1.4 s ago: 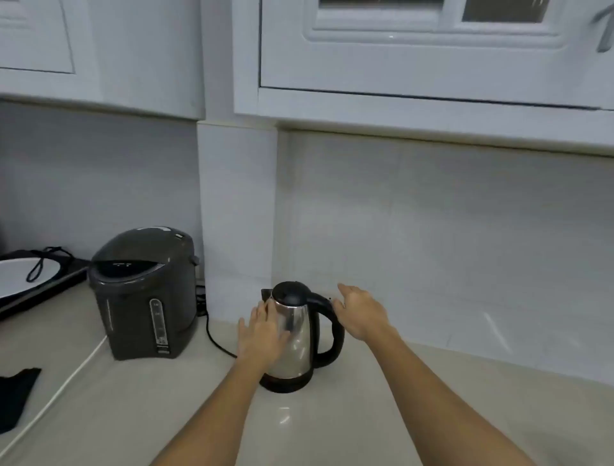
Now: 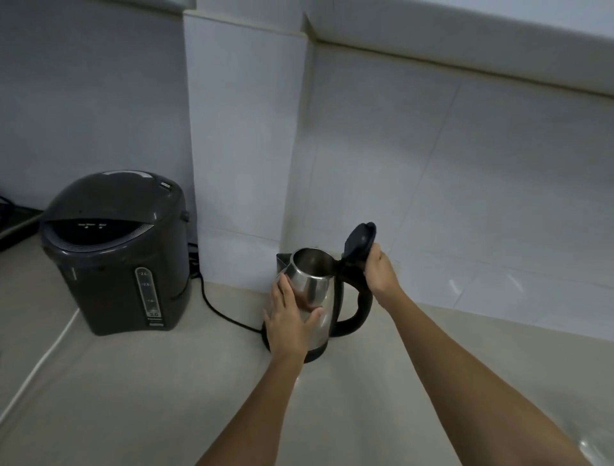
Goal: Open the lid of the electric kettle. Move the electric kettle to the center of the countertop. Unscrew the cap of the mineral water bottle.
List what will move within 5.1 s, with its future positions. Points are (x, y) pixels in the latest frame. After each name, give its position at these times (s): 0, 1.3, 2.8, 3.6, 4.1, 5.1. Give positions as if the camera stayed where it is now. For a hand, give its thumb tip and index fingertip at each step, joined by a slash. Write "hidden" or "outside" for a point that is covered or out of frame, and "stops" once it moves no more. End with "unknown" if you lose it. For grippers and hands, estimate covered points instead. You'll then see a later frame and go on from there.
stainless steel electric kettle: (309, 304) (320, 296) (458, 378) (451, 376) stops
left hand: (321, 305)/(277, 273) (334, 298)/(293, 272) (491, 397)/(432, 362) (491, 412)/(470, 385) outside outside
right hand: (373, 245)/(352, 261) (368, 282)/(374, 279) (520, 370)/(518, 362) outside outside outside

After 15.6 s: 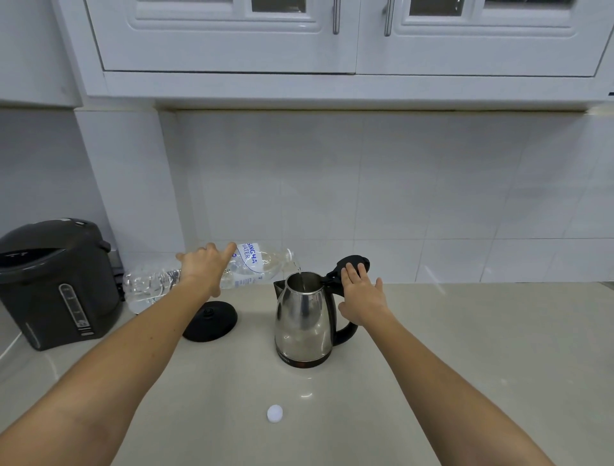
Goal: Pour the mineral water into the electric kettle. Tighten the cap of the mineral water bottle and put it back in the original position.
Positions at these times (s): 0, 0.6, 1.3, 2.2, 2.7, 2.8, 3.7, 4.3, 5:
clear plastic water bottle: (210, 274) (207, 275) (208, 279) (200, 346) stops
white bottle cap: (274, 413) (274, 413) (274, 413) (274, 413) (257, 376) (239, 342) (186, 283) stops
left hand: (210, 291)/(223, 251) (207, 293)/(220, 253) (209, 298)/(221, 257) (223, 359)/(181, 335) stops
right hand: (345, 300)/(346, 266) (346, 301)/(346, 266) (345, 300)/(345, 267) (259, 401)/(264, 381) (249, 384)/(256, 378) (233, 344)/(239, 340) (197, 293)/(177, 282) (198, 292)/(178, 284) (201, 282)/(179, 283)

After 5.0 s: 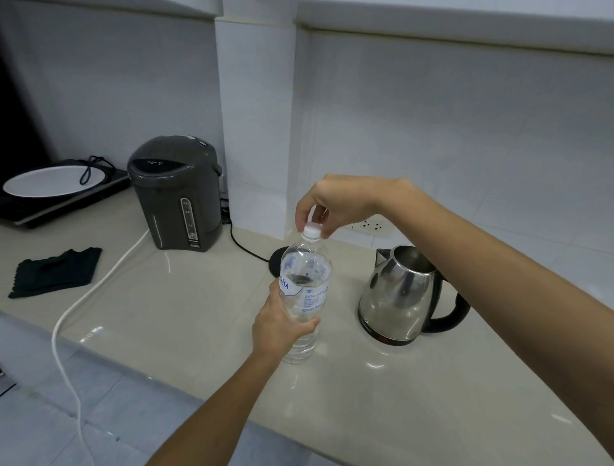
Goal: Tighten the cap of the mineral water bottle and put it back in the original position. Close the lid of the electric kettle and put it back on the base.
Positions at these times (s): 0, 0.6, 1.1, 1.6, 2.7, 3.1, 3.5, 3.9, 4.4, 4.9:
clear plastic water bottle: (304, 294) (303, 296) (304, 295) (300, 295) (612, 346) outside stops
white bottle cap: (312, 230) (309, 230) (306, 230) (311, 232) outside outside outside stops
left hand: (320, 318)/(281, 281) (320, 319)/(282, 280) (321, 319)/(281, 279) (313, 347)/(297, 296) (590, 406)/(553, 345) outside/(579, 376) (595, 408)/(570, 361) (480, 320)/(475, 302) (417, 304)/(378, 267) (411, 304)/(376, 265)
right hand: (323, 235)/(301, 229) (296, 236)/(319, 228) (298, 234)/(316, 223) (281, 275)/(316, 245) outside outside outside (578, 286)/(576, 263) (484, 274)/(495, 261) (425, 250)/(428, 230)

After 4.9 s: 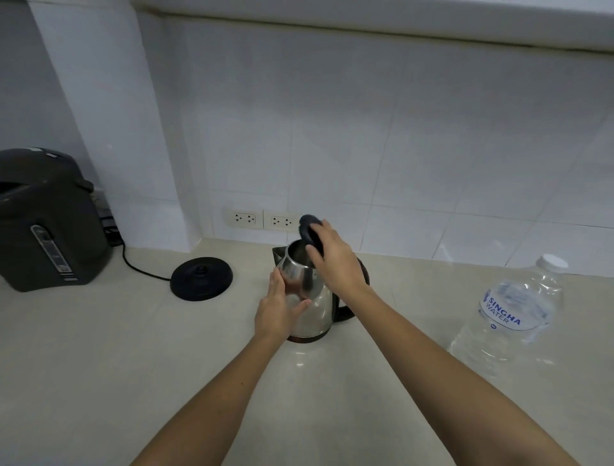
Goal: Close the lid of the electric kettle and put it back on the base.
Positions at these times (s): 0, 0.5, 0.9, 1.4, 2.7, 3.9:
stainless steel electric kettle: (307, 293) (306, 290) (306, 292) (306, 290) (203, 246) (198, 249)
left hand: (311, 299)/(274, 266) (309, 299)/(274, 265) (310, 299)/(273, 265) (307, 301)/(274, 268) (196, 252)/(180, 227) (191, 256)/(171, 232)
right hand: (310, 243)/(313, 222) (296, 241)/(317, 240) (308, 239)/(316, 239) (344, 274)/(353, 258) (239, 226)/(243, 220) (225, 227)/(231, 209)

